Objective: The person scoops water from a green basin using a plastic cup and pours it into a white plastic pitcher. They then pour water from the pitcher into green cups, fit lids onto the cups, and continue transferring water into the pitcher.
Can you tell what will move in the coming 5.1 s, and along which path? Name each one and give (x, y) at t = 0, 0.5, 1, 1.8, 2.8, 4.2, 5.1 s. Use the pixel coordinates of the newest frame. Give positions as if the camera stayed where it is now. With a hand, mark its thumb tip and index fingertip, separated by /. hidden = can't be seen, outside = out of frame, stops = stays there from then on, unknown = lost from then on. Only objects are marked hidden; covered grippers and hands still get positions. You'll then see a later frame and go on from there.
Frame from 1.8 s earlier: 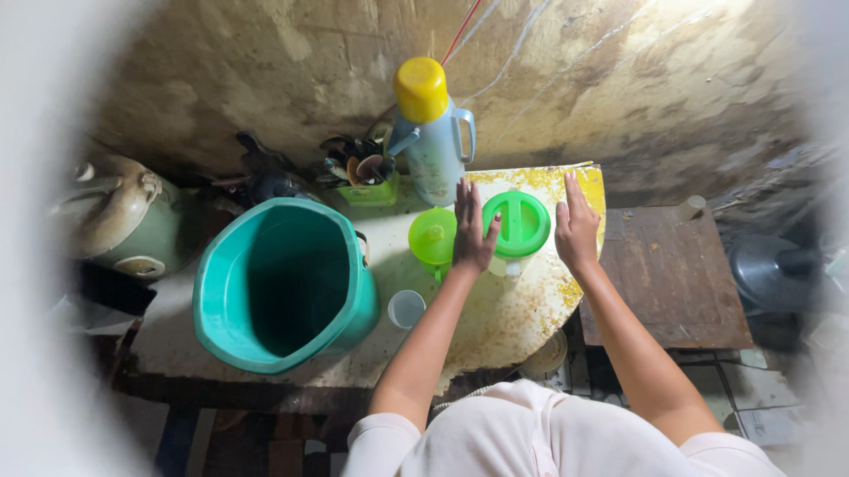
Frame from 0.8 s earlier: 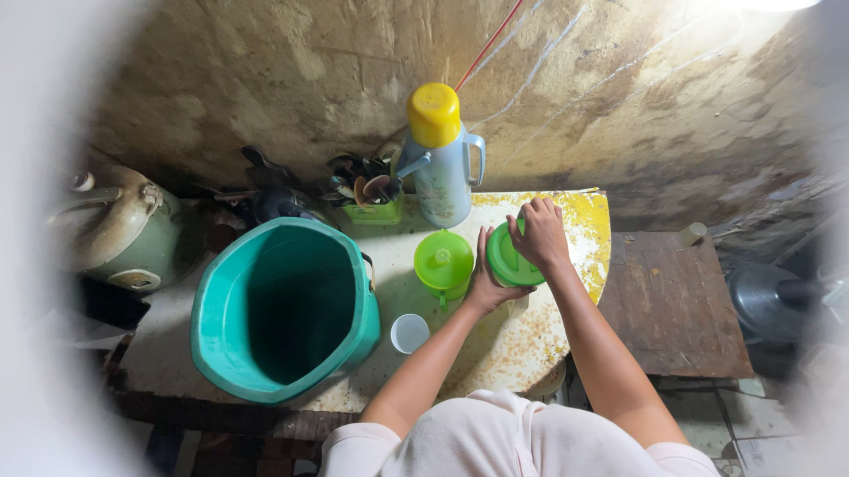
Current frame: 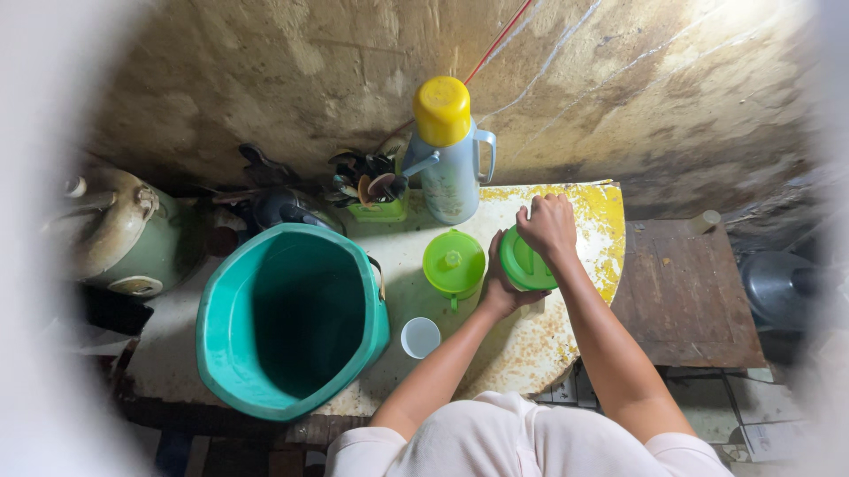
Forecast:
translucent white plastic pitcher: (524, 272) (523, 271) (522, 276) (524, 267) (529, 269) (519, 237) (378, 245)
bright green round lid with grip: (533, 257) (534, 257) (533, 256) (563, 244) (532, 354) stops
left hand: (548, 296)/(498, 231) (546, 293)/(508, 231) (541, 296)/(499, 235) (537, 306)/(492, 241) (532, 291)/(488, 235) (454, 246)/(467, 206) (392, 293)/(335, 241)
right hand: (520, 207)/(535, 213) (520, 207)/(536, 217) (523, 207)/(542, 207) (558, 243)/(585, 256) (540, 338)/(548, 325) (584, 210)/(575, 221) (403, 179)/(407, 172)

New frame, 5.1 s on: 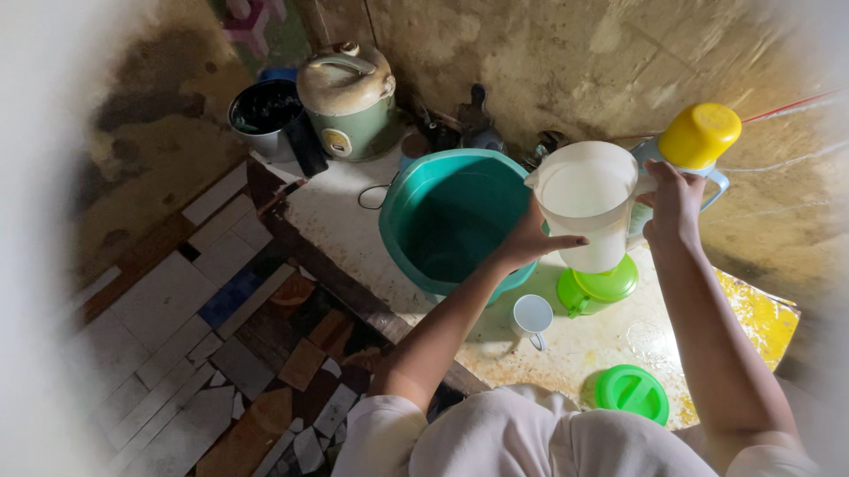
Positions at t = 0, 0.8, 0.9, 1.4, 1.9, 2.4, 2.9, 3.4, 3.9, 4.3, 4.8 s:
translucent white plastic pitcher: (586, 204) (579, 203) (578, 204) (577, 202) (571, 202) (572, 205) (576, 201) (581, 200) (584, 200) (591, 194) (584, 170)
left hand: (584, 244)/(555, 179) (572, 238)/(557, 187) (570, 237)/(556, 188) (563, 233)/(554, 192) (561, 229)/(555, 197) (559, 229)/(551, 194) (557, 224)/(553, 192) (555, 220)/(553, 193) (554, 224)/(556, 202) (547, 220)/(554, 202) (530, 219)/(543, 215)
right hand: (652, 161)/(657, 158) (619, 149)/(621, 187) (617, 149)/(621, 187) (606, 148)/(620, 167) unknown

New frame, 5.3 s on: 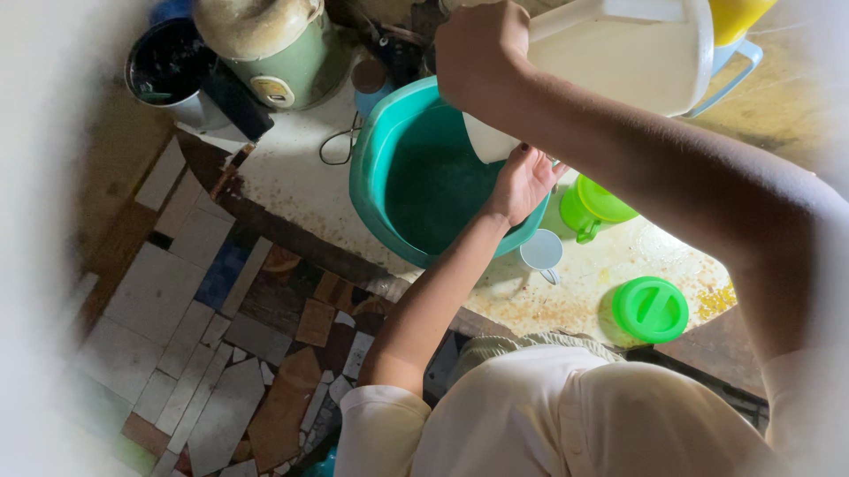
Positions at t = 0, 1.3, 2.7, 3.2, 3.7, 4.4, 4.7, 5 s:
translucent white plastic pitcher: (597, 66) (764, 199) (739, 214) stops
lime green plastic jug: (590, 208) (590, 208) (597, 201) (597, 193) (593, 198) (605, 188) stops
translucent yellow-green lid: (606, 200) (606, 200) (620, 183) (610, 181) (609, 182) (641, 236) (636, 290) (631, 273)
left hand: (529, 140)/(557, 117) (757, 233)/(759, 160) (644, 231)/(591, 167) (642, 213)/(592, 144) (630, 214)/(586, 159) (632, 209)/(591, 161) (631, 219)/(591, 165) (636, 214)/(590, 157)
right hand: (465, 75)/(469, 64) outside/(807, 232) (636, 169)/(661, 144) (620, 126)/(633, 116) (617, 123)/(622, 125) (696, 176)/(690, 200) (680, 235)/(672, 266) (672, 239)/(686, 250)

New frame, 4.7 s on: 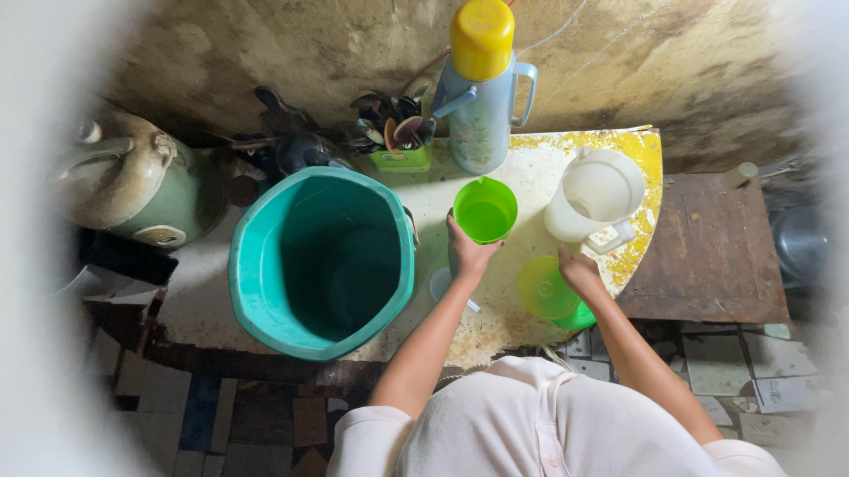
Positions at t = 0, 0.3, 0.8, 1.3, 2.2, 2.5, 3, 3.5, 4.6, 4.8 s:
lime green plastic jug: (484, 212) (484, 210) (483, 206) (487, 205) (486, 152) (446, 161) (406, 164) (401, 164) (381, 173) (378, 176)
translucent yellow-green lid: (549, 288) (537, 274) stops
left hand: (505, 236)/(451, 204) (504, 231)/(446, 198) (448, 163)/(467, 163) (450, 169)/(471, 173) (423, 171)/(418, 140) (469, 202)/(384, 148) (434, 194)/(373, 170) (421, 192)/(375, 174) (394, 195)/(383, 183) (389, 198)/(380, 182)
right hand: (549, 234)/(560, 259) (544, 240)/(563, 243) (479, 244)/(470, 247) (502, 215)/(494, 230) (547, 146)/(550, 162) (511, 130)/(524, 140) (453, 116)/(467, 125) (428, 116)/(433, 127) (338, 132)/(344, 126) (330, 139)/(335, 132)

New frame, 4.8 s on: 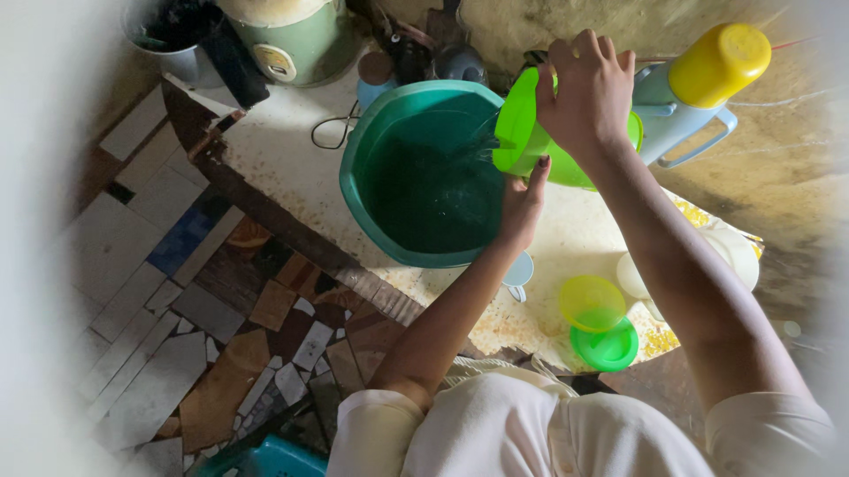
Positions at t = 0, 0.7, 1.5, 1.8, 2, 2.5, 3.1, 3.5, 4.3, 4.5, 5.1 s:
lime green plastic jug: (557, 135) (560, 135) (555, 131) (542, 135) (538, 137) (612, 183) (594, 244) stops
small white plastic cup: (517, 270) (517, 270) (517, 270) (517, 270) (517, 270) (517, 270) (517, 270) (517, 270) (516, 276) (520, 268) (762, 326)
left hand: (546, 161)/(537, 142) (518, 159)/(523, 141) (491, 158)/(512, 138) (469, 163)/(516, 146) (467, 165)/(513, 149) (564, 186)/(567, 160) (605, 213)/(596, 205) (597, 216)/(584, 208) (538, 272)/(540, 246) (517, 300)/(523, 301) (594, 298)/(576, 284)
right hand: (549, 74)/(558, 70) (507, 78)/(520, 73) (483, 89)/(492, 71) (475, 114)/(474, 95) (473, 114)/(472, 96) (657, 193)/(675, 179) (590, 252)/(615, 260) (599, 262)/(605, 265) (506, 304)/(511, 289) (538, 293)/(526, 294) (692, 317)/(714, 322)

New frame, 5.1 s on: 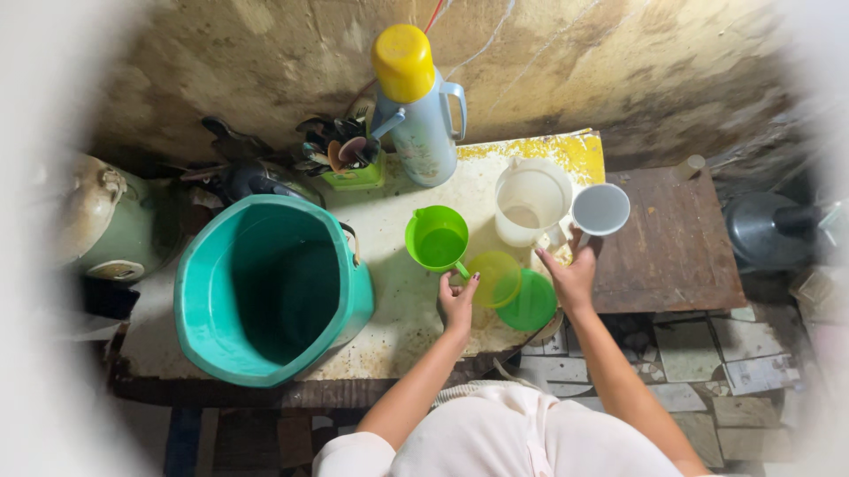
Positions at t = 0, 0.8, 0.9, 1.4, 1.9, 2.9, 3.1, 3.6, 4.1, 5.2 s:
translucent white plastic pitcher: (532, 203) (483, 218) (484, 218) (504, 225) (488, 231) (509, 210) stops
lime green plastic jug: (436, 238) (421, 228) (420, 229) (427, 235) (422, 242) (432, 231) stops
small white plastic cup: (600, 211) (542, 232) (542, 229) (568, 233) (543, 240) (576, 233) (607, 219) (296, 225) (299, 276) (256, 300)
left hand: (475, 275)/(459, 272) (439, 266)/(439, 265) (440, 267)/(440, 265) (435, 276)/(436, 276) (439, 283)/(442, 279) (441, 270)/(439, 270) (428, 281)/(414, 286) (223, 263)/(219, 257) (178, 269)/(155, 252) (165, 265)/(159, 247)
right hand: (540, 245)/(559, 236) (490, 255)/(507, 260) (490, 252)/(507, 257) (523, 244)/(537, 259) (492, 274)/(510, 267) (549, 239)/(541, 243) (600, 232)/(580, 248) (302, 243)/(325, 235) (285, 280)/(289, 274) (235, 290)/(246, 282)

